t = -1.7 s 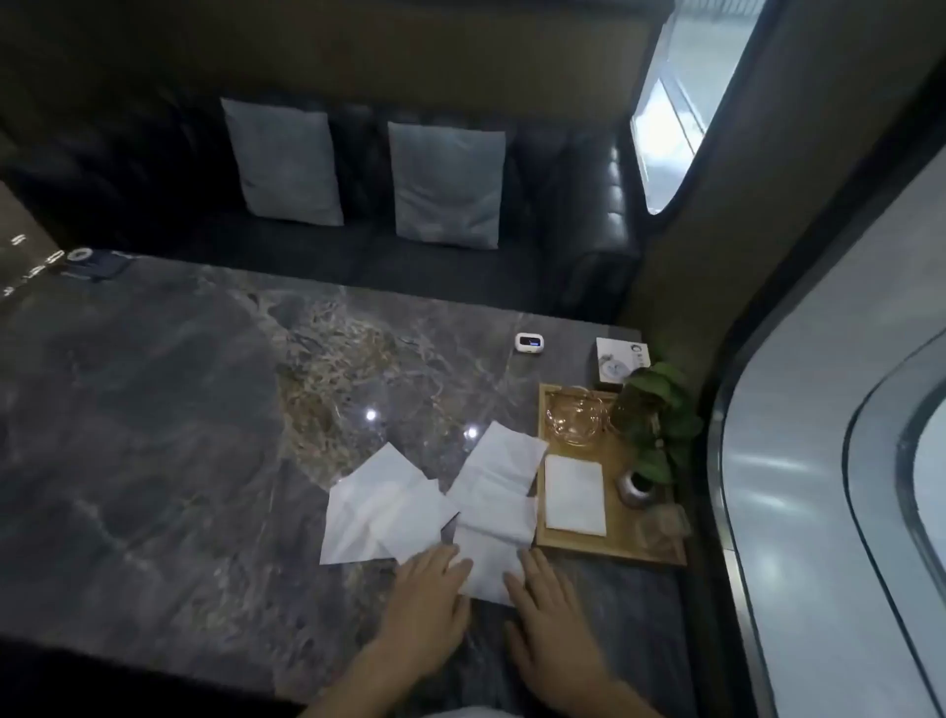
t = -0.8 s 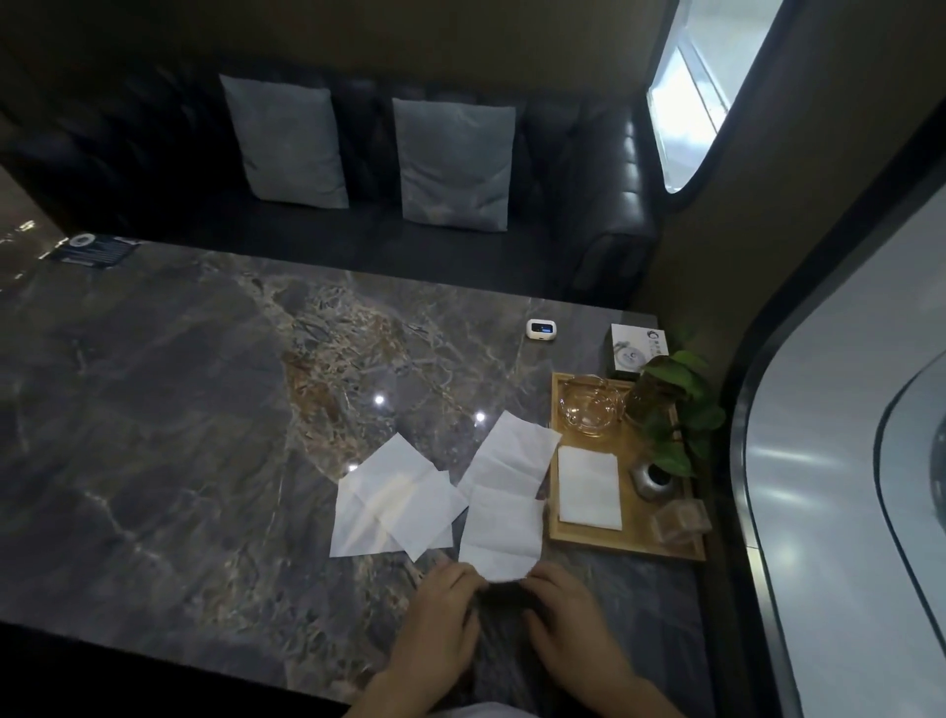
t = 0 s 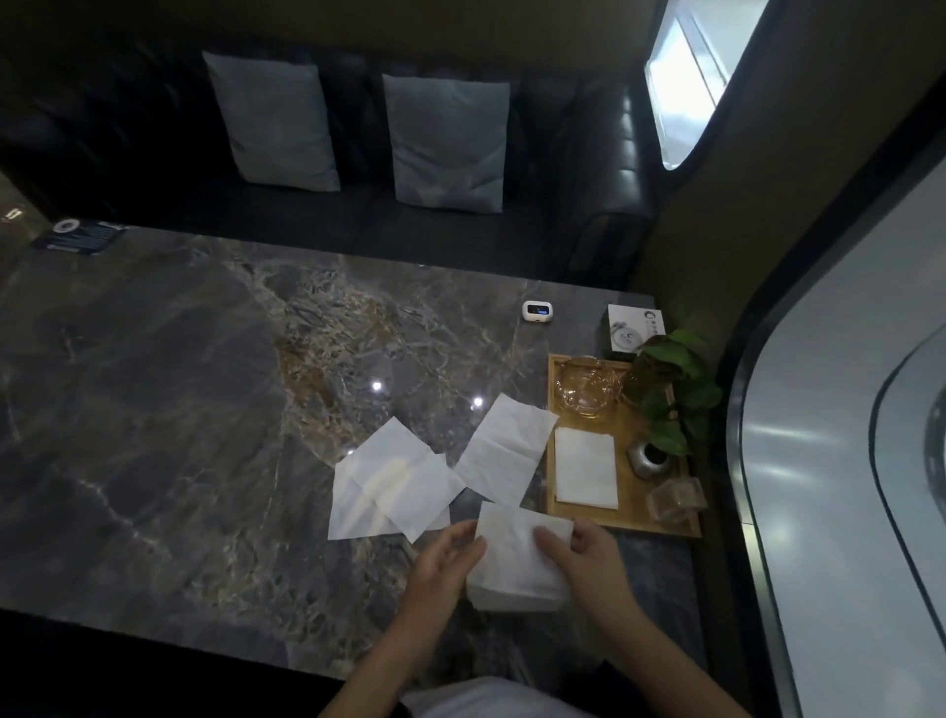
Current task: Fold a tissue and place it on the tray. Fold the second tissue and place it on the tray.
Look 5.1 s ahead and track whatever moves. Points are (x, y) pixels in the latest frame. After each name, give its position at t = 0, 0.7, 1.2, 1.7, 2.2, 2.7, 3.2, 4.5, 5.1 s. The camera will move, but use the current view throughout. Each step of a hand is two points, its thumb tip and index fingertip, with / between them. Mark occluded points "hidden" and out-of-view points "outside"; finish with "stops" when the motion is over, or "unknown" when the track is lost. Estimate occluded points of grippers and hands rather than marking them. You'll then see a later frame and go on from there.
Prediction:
white paper tissue: (519, 557) (501, 573) (501, 573) (517, 538) (582, 480) (601, 449) (600, 433) stops
left hand: (484, 538)/(487, 529) (477, 554)/(454, 491) (479, 543)/(474, 514) (519, 560)/(497, 537) (545, 482)/(544, 495) (567, 459)/(566, 463) (571, 445)/(564, 450) (492, 441)/(474, 438) (501, 440)/(504, 444)
right hand: (535, 531)/(534, 530) (529, 545)/(556, 487) (524, 552)/(524, 528) (543, 520)/(544, 528) (604, 496)/(606, 501) (615, 480)/(611, 468) (611, 480)/(607, 464) (549, 425)/(547, 415) (564, 410)/(559, 401)

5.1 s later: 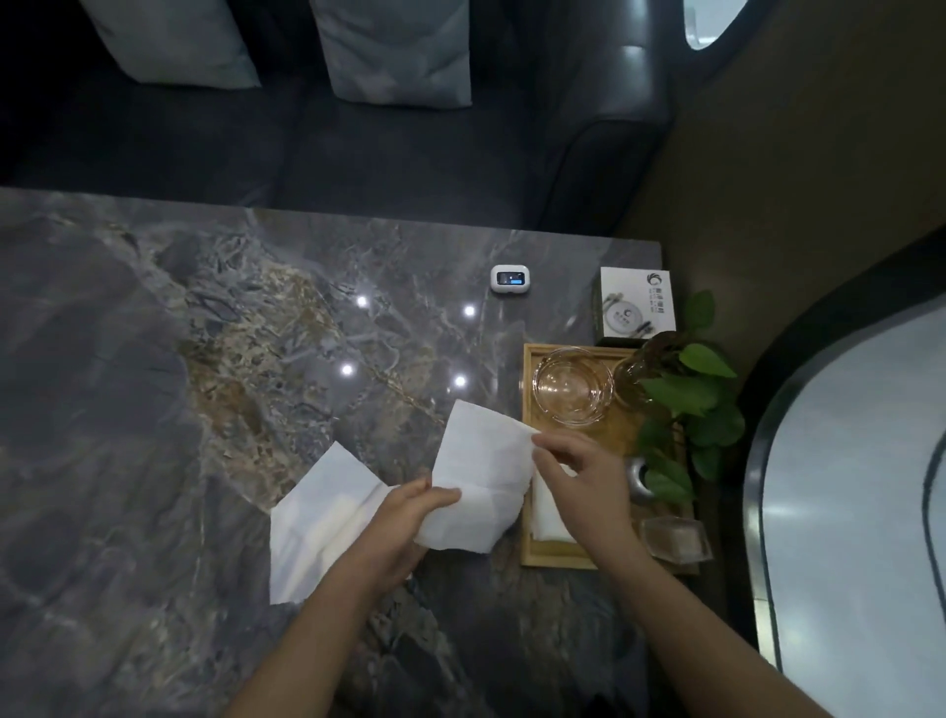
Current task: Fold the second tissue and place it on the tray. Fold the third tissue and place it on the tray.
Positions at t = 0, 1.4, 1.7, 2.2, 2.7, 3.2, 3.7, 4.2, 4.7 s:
white paper tissue: (482, 477) (486, 589) (495, 603) (505, 606) (523, 577) (556, 539) (570, 499) (572, 492) (570, 487)
left hand: (460, 490)/(467, 486) (483, 578)/(486, 531) (511, 593)/(499, 558) (480, 546)/(502, 535) (490, 577)/(489, 561) (509, 505)/(520, 508) (543, 461)/(545, 459) (550, 448)/(547, 443) (521, 468)/(520, 460)
right hand: (539, 451)/(532, 437) (518, 578)/(520, 555) (518, 589)/(515, 598) (542, 583)/(523, 588) (567, 563)/(555, 570) (599, 550)/(602, 561) (611, 529)/(607, 518) (608, 531)/(601, 520) (592, 557)/(586, 554)

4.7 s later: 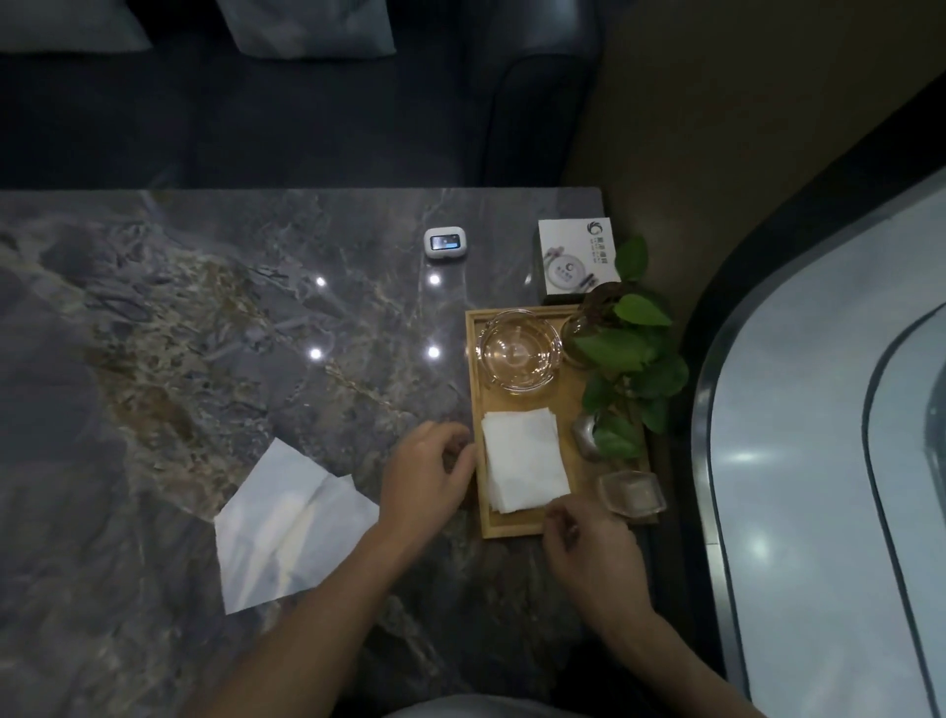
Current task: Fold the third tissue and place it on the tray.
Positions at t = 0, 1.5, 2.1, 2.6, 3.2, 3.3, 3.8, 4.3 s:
white paper tissue: (299, 512) (295, 514) (297, 552) (389, 574) (446, 562) (460, 550) (492, 528) (523, 500)
left hand: (472, 442)/(471, 434) (281, 546)/(275, 531) (283, 563)/(289, 567) (365, 567)/(360, 555) (383, 523)/(413, 529) (425, 549)/(435, 544) (451, 509)/(455, 519) (484, 464)/(483, 470)
right hand: (550, 523)/(544, 521) (339, 530)/(332, 489) (327, 535)/(325, 525) (375, 540)/(383, 528) (477, 503)/(457, 528) (495, 495)/(472, 524) (536, 514)/(533, 529) (560, 500)/(560, 518)

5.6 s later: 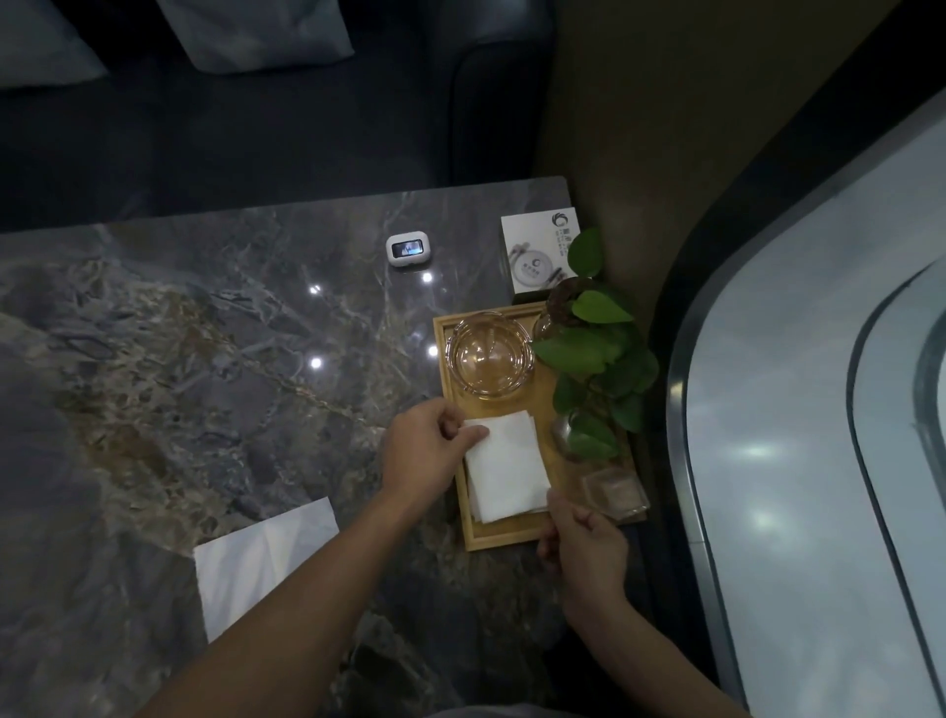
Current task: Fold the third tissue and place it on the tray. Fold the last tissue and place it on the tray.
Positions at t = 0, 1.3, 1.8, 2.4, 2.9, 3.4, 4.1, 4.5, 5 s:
white paper tissue: (263, 563) (263, 563) (276, 566) (314, 587) (355, 607) (372, 619) (383, 632) (427, 655) (440, 581)
left hand: (482, 425)/(467, 427) (262, 610)/(270, 650) (253, 631)/(232, 577) (346, 644)/(310, 578) (354, 632)/(349, 621) (390, 665)/(333, 570) (396, 655)/(390, 633) (403, 631)/(407, 638) (405, 591)/(404, 559)
right hand: (551, 493)/(544, 515) (352, 555)/(365, 572) (322, 593)/(297, 544) (323, 629)/(327, 605) (348, 560)/(334, 592) (380, 640)/(378, 561) (414, 654)/(417, 641) (424, 623)/(418, 627) (483, 551)/(475, 569)

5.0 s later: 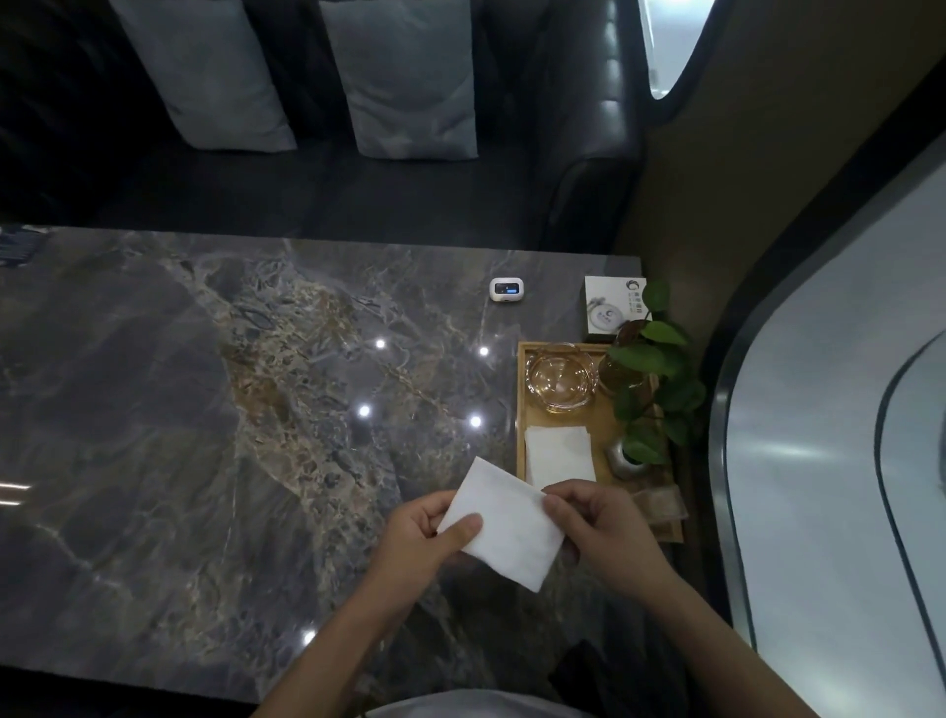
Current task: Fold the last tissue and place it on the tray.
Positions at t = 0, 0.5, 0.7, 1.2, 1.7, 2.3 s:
white paper tissue: (504, 523) (526, 491) (552, 478) (564, 463) stops
left hand: (479, 516)/(479, 497) (488, 474)/(493, 471) (509, 458)/(516, 454) (535, 427)/(532, 425) (543, 426)/(535, 431) (544, 475)/(541, 464)
right hand: (546, 498)/(536, 512) (568, 494)/(567, 499) (587, 498)/(582, 502) (594, 500)/(589, 503) (591, 498)/(587, 513) (567, 513)/(566, 486)

